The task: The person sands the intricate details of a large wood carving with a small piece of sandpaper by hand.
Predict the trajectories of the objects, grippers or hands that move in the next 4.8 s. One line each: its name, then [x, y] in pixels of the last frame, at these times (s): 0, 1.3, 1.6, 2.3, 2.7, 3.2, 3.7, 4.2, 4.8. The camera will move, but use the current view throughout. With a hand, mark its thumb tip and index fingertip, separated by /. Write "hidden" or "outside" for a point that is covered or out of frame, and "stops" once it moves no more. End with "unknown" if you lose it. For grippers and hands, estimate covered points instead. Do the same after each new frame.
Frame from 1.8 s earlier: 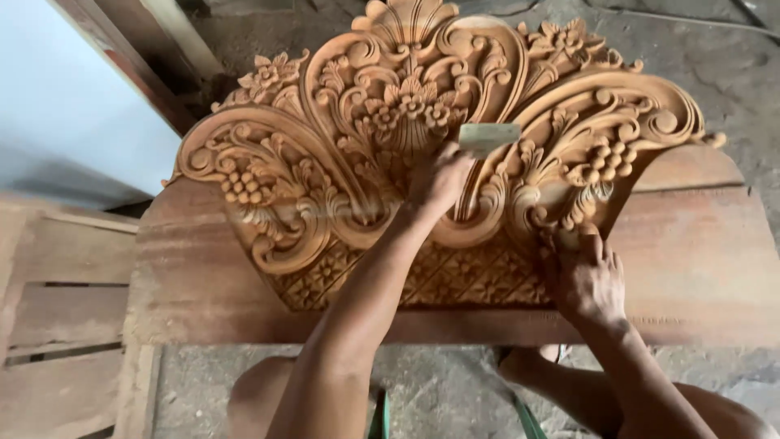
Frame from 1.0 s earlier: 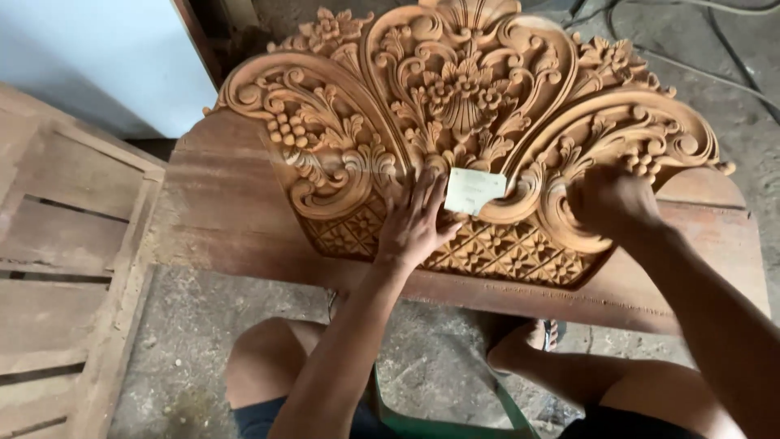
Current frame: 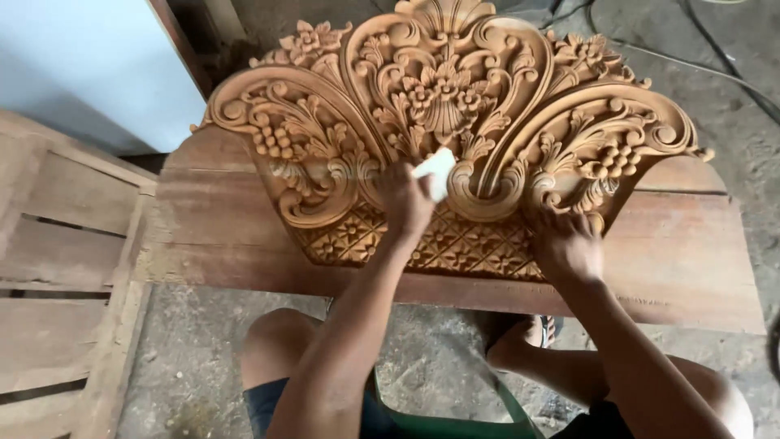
pale sandpaper piece with printed backing: [435, 172] [372, 144] stops
left hand: [432, 174]/[414, 168] [425, 216]/[401, 176] [424, 214]/[400, 183] [428, 213]/[398, 183] [425, 212]/[397, 183] stops
right hand: [557, 232]/[560, 223] [500, 191]/[507, 195] [530, 161]/[534, 166] [522, 148]/[522, 149] [521, 160]/[518, 157] [505, 141]/[514, 148] [488, 179]/[504, 185] [514, 170]/[518, 162] [487, 185]/[497, 188]

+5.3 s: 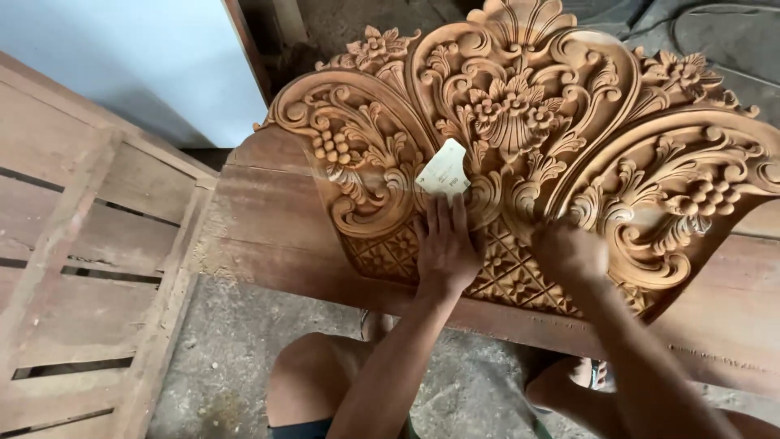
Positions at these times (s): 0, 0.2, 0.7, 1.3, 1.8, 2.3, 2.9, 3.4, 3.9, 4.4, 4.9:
left hand: [479, 225]/[452, 193] [480, 225]/[453, 196] [482, 226]/[453, 193] [482, 233]/[458, 201] [482, 235]/[457, 201] [479, 227]/[456, 192] [591, 418]/[636, 369] [505, 232]/[483, 191] [493, 228]/[477, 193] [506, 232]/[481, 189] [514, 236]/[483, 191]
right hand: [533, 232]/[546, 237] [581, 167]/[589, 172] [536, 187]/[546, 198] [557, 196]/[569, 222] [568, 193]/[580, 204] [540, 205]/[542, 205] [519, 200]/[521, 198] [563, 230]/[571, 239] [567, 182]/[570, 176] [550, 210]/[552, 201] [550, 236]/[556, 235]

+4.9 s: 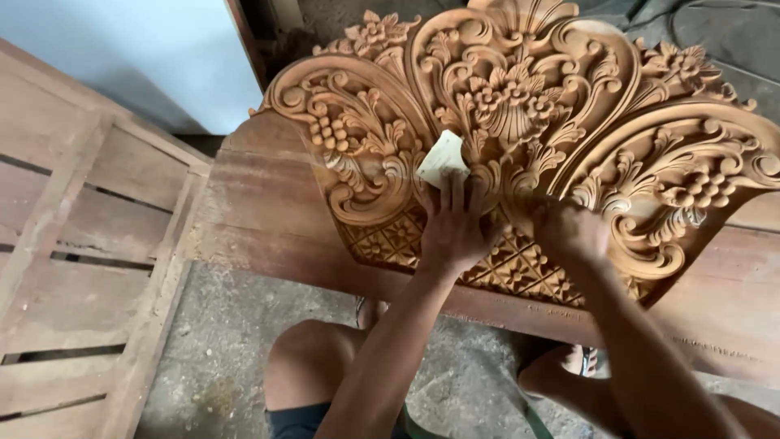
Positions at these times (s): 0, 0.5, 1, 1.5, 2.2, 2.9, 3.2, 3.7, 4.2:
right hand: [542, 220]/[548, 220] [549, 206]/[552, 208] [558, 173]/[564, 191] [540, 207]/[553, 219] [539, 200]/[544, 203] [553, 204]/[563, 208] [590, 146]/[599, 155] [544, 161]/[560, 180] [536, 144]/[537, 152]

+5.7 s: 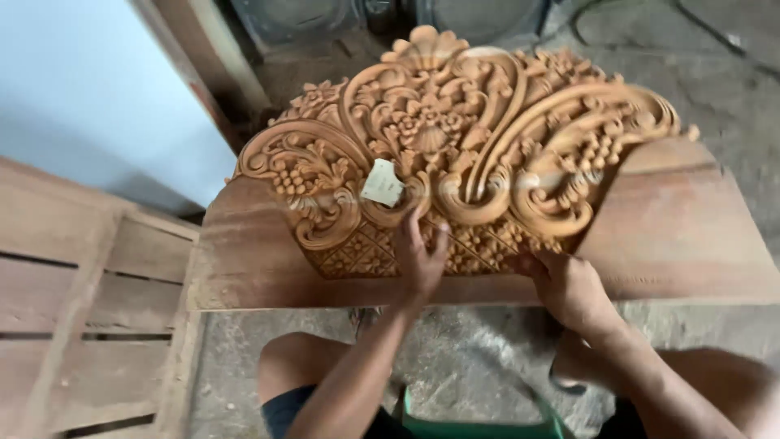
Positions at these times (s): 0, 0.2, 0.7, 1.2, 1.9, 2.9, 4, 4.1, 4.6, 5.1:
folded reddish sandpaper piece: hidden [550, 309] [580, 248] hidden hidden hidden [514, 264] [510, 267] [493, 302] [541, 293]
left hand: [443, 224]/[422, 203] [512, 264]/[517, 256] [571, 223]/[581, 210] [487, 262]/[501, 258] [499, 244]/[499, 241] [494, 254]/[510, 249] [502, 235]/[504, 230] [496, 239]/[499, 235] [466, 288]/[479, 288] [526, 287]/[512, 278]
right hand: [527, 258]/[528, 257] [550, 256]/[540, 261] [596, 237]/[611, 242] [674, 245]/[688, 246] [647, 232]/[660, 233] [624, 230]/[636, 228] [577, 250]/[579, 205] [544, 249]/[540, 208] [490, 320]/[484, 306] [534, 296]/[537, 289]

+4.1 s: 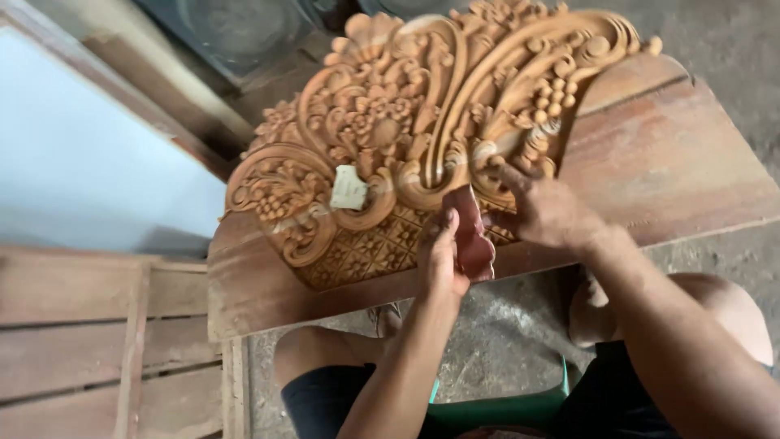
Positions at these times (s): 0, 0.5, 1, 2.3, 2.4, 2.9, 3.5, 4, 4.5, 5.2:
folded reddish sandpaper piece: [470, 234] [451, 271] [513, 252] hidden hidden hidden hidden hidden hidden hidden
left hand: [450, 211]/[456, 206] [422, 265]/[440, 261] [497, 249]/[487, 243] [456, 211]/[431, 182] stops
right hand: [500, 210]/[489, 171] [453, 289]/[442, 278] [506, 257]/[508, 249] [568, 143]/[590, 133] [595, 135]/[617, 134] [593, 111]/[610, 126] [551, 152]/[562, 150] [542, 147]/[561, 150] [511, 188]/[531, 193] [518, 190]/[523, 190]

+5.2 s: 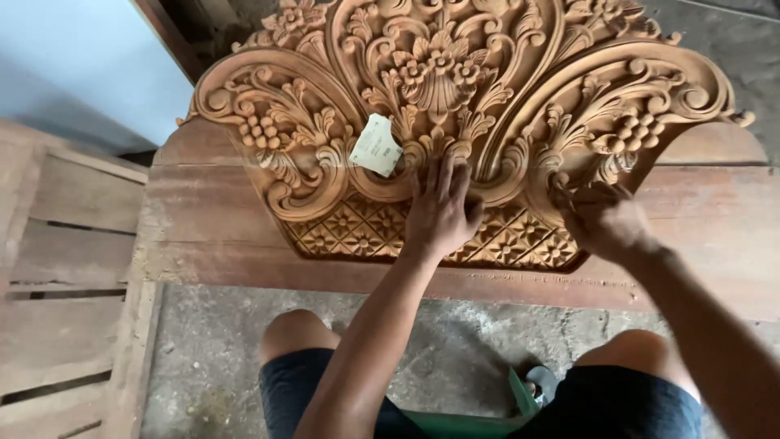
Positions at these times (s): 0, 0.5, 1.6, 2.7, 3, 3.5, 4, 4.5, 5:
pale sandpaper piece with printed backing: [377, 145] [377, 145] [377, 145] [377, 145] [377, 145] [377, 145] [377, 145] [375, 126] [384, 106]
folded reddish sandpaper piece: hidden hidden hidden hidden hidden hidden [475, 190] [414, 154] [410, 150]
left hand: [485, 206]/[467, 162] [484, 206]/[469, 164] [403, 220]/[374, 184] [406, 226]/[374, 192] [401, 224]/[373, 195] [389, 213]/[374, 193] [374, 211]/[355, 188] [376, 213]/[356, 188] [368, 212]/[348, 188]
right hand: [560, 200]/[559, 200] [594, 193]/[614, 207] [501, 198]/[505, 189] [458, 170]/[460, 158] [469, 149]/[487, 169] [430, 152]/[446, 165] [419, 206]/[409, 193] [364, 186]/[351, 164] [361, 167]/[354, 148]

